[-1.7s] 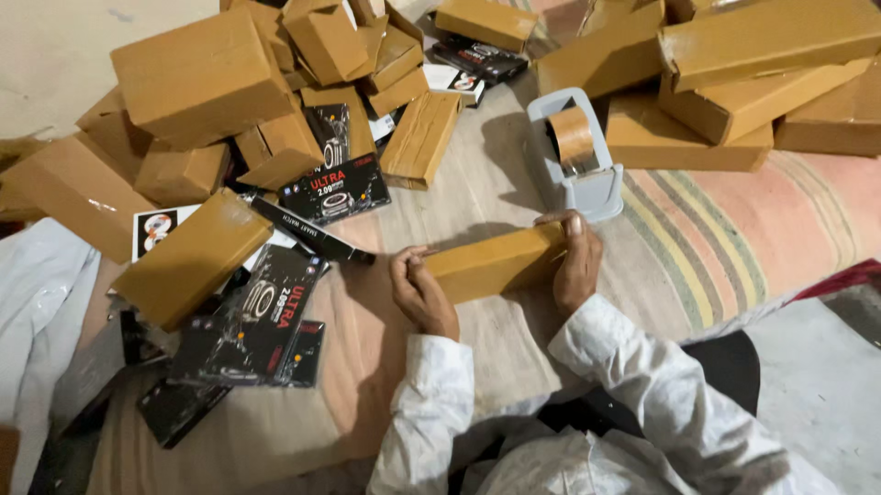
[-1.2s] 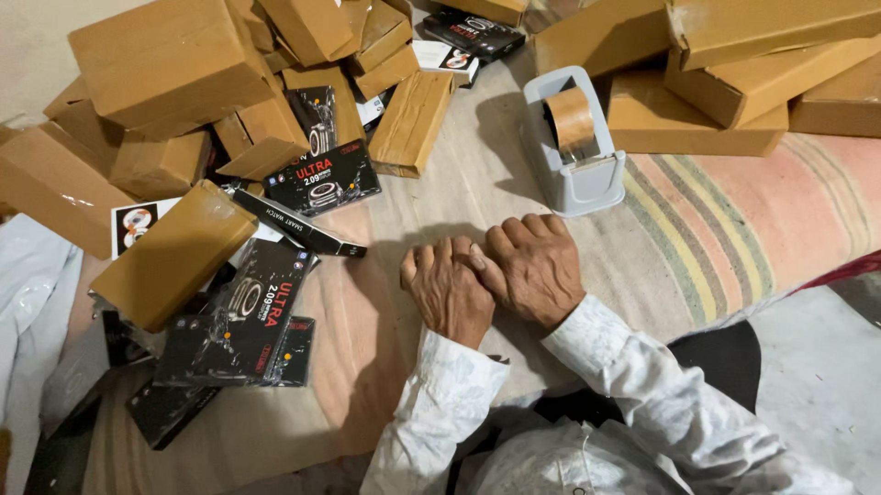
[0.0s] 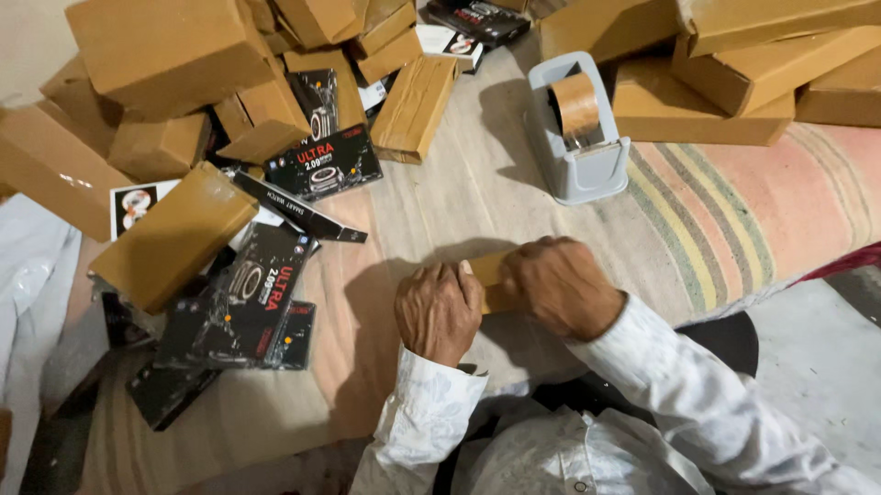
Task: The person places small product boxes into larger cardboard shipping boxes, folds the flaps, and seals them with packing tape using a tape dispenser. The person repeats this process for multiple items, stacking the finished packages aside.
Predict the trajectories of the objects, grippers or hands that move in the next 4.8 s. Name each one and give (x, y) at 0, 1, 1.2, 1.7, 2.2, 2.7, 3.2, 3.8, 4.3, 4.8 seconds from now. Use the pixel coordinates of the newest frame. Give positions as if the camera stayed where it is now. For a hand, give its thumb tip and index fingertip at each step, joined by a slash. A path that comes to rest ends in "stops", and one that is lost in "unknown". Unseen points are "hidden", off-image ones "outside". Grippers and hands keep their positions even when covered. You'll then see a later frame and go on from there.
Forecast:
flat brown cardboard box: (493, 282) (488, 247) (486, 234) (502, 214) (485, 246) (491, 257) (490, 262) (492, 259) (491, 257) (499, 257)
left hand: (465, 265)/(455, 287) (401, 240)/(430, 222) (414, 223)/(420, 219) (474, 267)/(440, 258) (457, 248)/(410, 216) (475, 245)/(458, 210) (480, 230)/(460, 237) (478, 235)/(463, 232) (480, 236)/(459, 230) (475, 237)/(461, 223)
right hand: (507, 273)/(516, 276) (525, 242)/(527, 213) (513, 238)/(549, 185) (494, 268)/(507, 241) (524, 252)/(551, 203) (489, 239)/(490, 201) (494, 247)/(498, 215) (496, 246)/(503, 208) (503, 239)/(508, 213) (518, 227)/(512, 207)

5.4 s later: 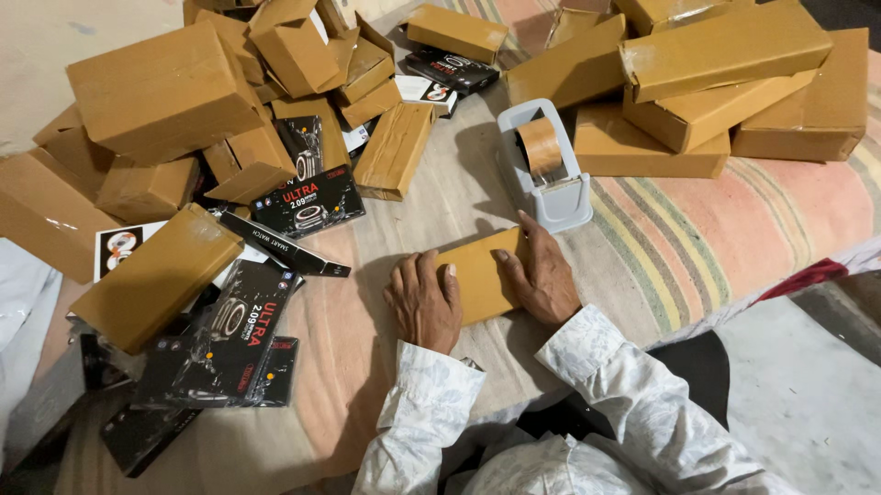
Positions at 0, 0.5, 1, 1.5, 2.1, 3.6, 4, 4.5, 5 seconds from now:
flat brown cardboard box: (478, 278) (477, 275) (485, 282) (479, 286) (515, 355) (617, 61) stops
flat brown cardboard box: (157, 278) (157, 278) (157, 278) (157, 278) (157, 278) (157, 278) (157, 278) (157, 278) (129, 271)
left hand: (450, 268)/(433, 250) (449, 269)/(432, 250) (449, 276)/(419, 252) (434, 284)/(390, 261) (466, 298)/(458, 282) (445, 289)/(443, 287) (393, 216)/(388, 208) (256, 249)/(201, 210) (194, 278)/(107, 220)
right hand: (500, 253)/(523, 215) (498, 266)/(520, 229) (516, 255)/(522, 240) (526, 250)/(533, 241) (499, 327)/(486, 306) (627, 139)/(628, 125) (466, 277)/(467, 261) (464, 278)/(467, 264) (464, 282)/(468, 270)

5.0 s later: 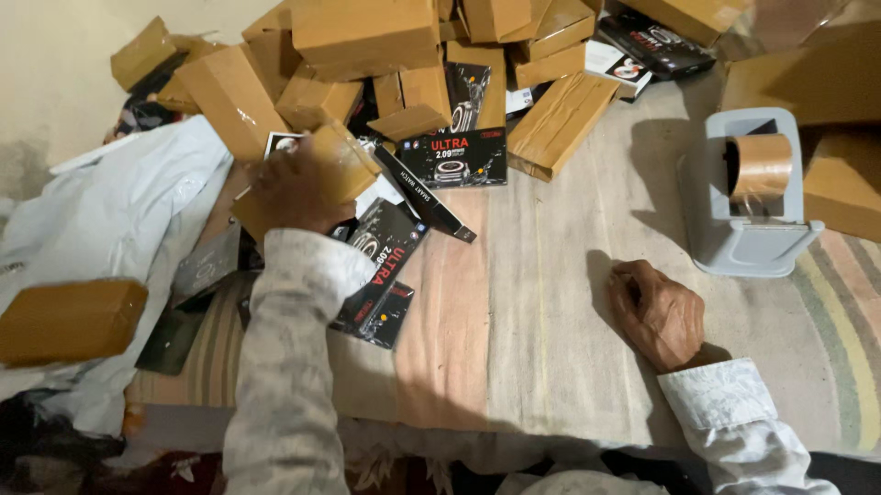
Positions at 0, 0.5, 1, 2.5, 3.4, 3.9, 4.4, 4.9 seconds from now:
flat brown cardboard box: (306, 183) (579, 288) (580, 302) (529, 315) (596, 321) (572, 322) (581, 322) (580, 318)
black Ultra smartwatch box: hidden hidden hidden (638, 214) (595, 307) (580, 306) (585, 309) hidden
left hand: (352, 202)/(300, 133) (598, 331)/(555, 229) (611, 342)/(554, 236) (470, 303)/(494, 277) (531, 263)/(569, 263) (523, 297)/(526, 286) (531, 278)/(528, 265) (534, 274)/(532, 274)
right hand: (615, 280)/(621, 267) (632, 298)/(627, 256) (625, 300)/(623, 288) (727, 198)/(736, 184) (619, 342)/(622, 255) (597, 337)/(621, 304) (638, 313)/(637, 295) (642, 311)/(639, 305)

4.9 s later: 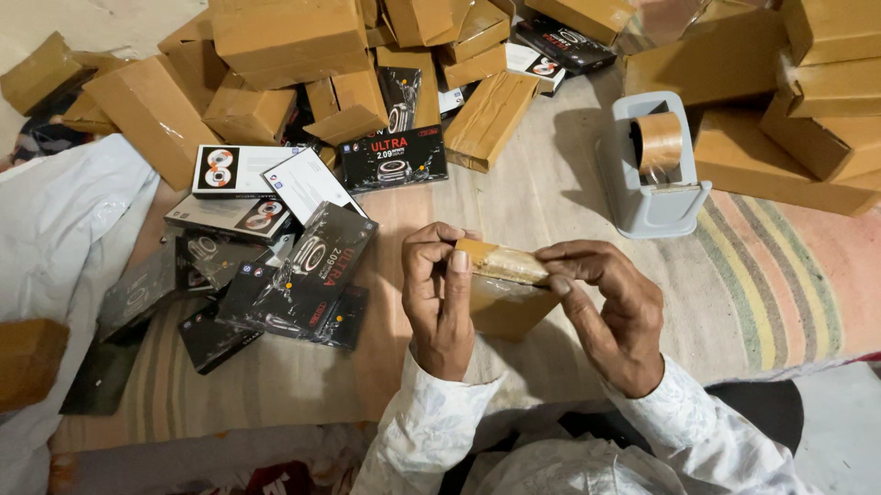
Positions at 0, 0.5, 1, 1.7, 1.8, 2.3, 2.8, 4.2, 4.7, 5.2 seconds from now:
flat brown cardboard box: (507, 293) (506, 294) (500, 292) (496, 292) (498, 293) (496, 290) (497, 293) (512, 289) (497, 288) (544, 265)
left hand: (461, 257)/(459, 257) (465, 259)/(458, 271) (463, 259)/(465, 261) (466, 259)/(454, 247) (467, 259)/(469, 250) (452, 263)/(459, 257) (449, 257)/(452, 245) (524, 274)/(490, 244) (512, 309)/(503, 249) (563, 275)/(552, 218)
right hand: (560, 280)/(556, 274) (561, 280)/(561, 280) (536, 299)/(541, 285) (529, 298)/(535, 290) (532, 298)/(534, 290) (565, 289)/(565, 282) (552, 290)/(557, 279) (559, 277)/(566, 276) (544, 302)/(540, 278) (621, 280)/(603, 253)

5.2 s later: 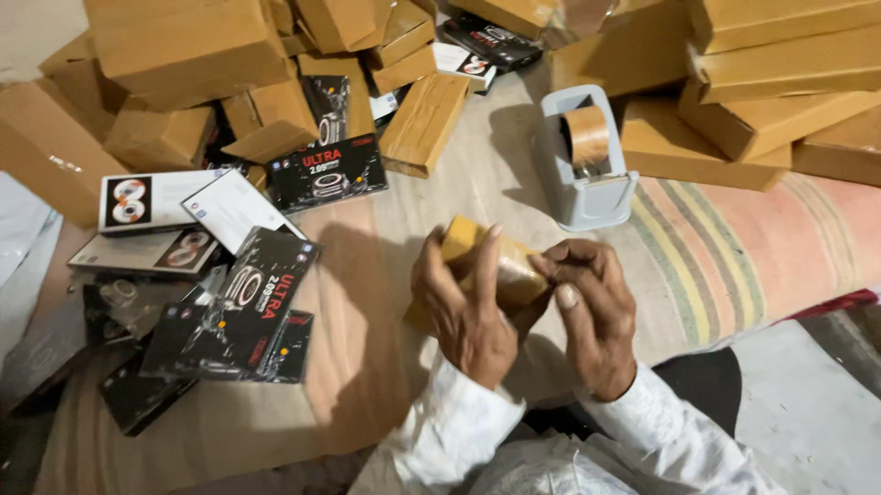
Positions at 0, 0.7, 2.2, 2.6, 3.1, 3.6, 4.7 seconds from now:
flat brown cardboard box: (485, 275) (470, 270) (465, 271) (458, 273) (458, 295) (451, 298) (464, 255)
left hand: (505, 282)/(488, 228) (566, 230)/(530, 217) (557, 217)/(528, 218) (558, 230)/(529, 217) (536, 314)/(467, 255) (534, 321)/(469, 254) (483, 249)/(423, 219)
right hand: (559, 286)/(539, 260) (583, 159)/(607, 145) (586, 196)/(588, 214) (573, 224)/(580, 234) (546, 295)/(542, 237) (516, 293)/(528, 230) (494, 240)/(480, 205)

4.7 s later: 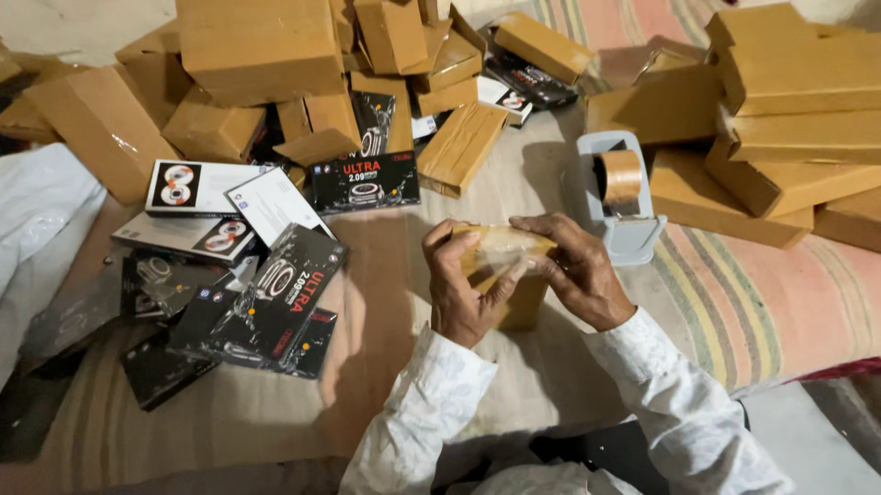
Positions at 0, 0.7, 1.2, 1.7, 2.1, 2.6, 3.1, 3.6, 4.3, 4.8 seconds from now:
flat brown cardboard box: (504, 271) (498, 279) (507, 284) (480, 282) (487, 285) (445, 298) (470, 284) (470, 274) (472, 277) (487, 294)
left hand: (525, 266)/(471, 231) (482, 261)/(460, 258) (522, 276)/(516, 237) (495, 255)/(442, 257) (448, 247)/(420, 235) (388, 251)/(390, 259) (431, 257)/(413, 241) (467, 268)/(456, 243) (474, 318)/(455, 268) (480, 274)/(450, 250)
right hand: (532, 259)/(522, 225) (518, 260)/(527, 249) (554, 254)/(539, 234) (518, 250)/(506, 262) (463, 256)/(468, 255) (491, 261)/(495, 263) (512, 230)/(518, 243) (477, 277)/(484, 242) (492, 315)/(489, 265) (499, 274)/(520, 262)

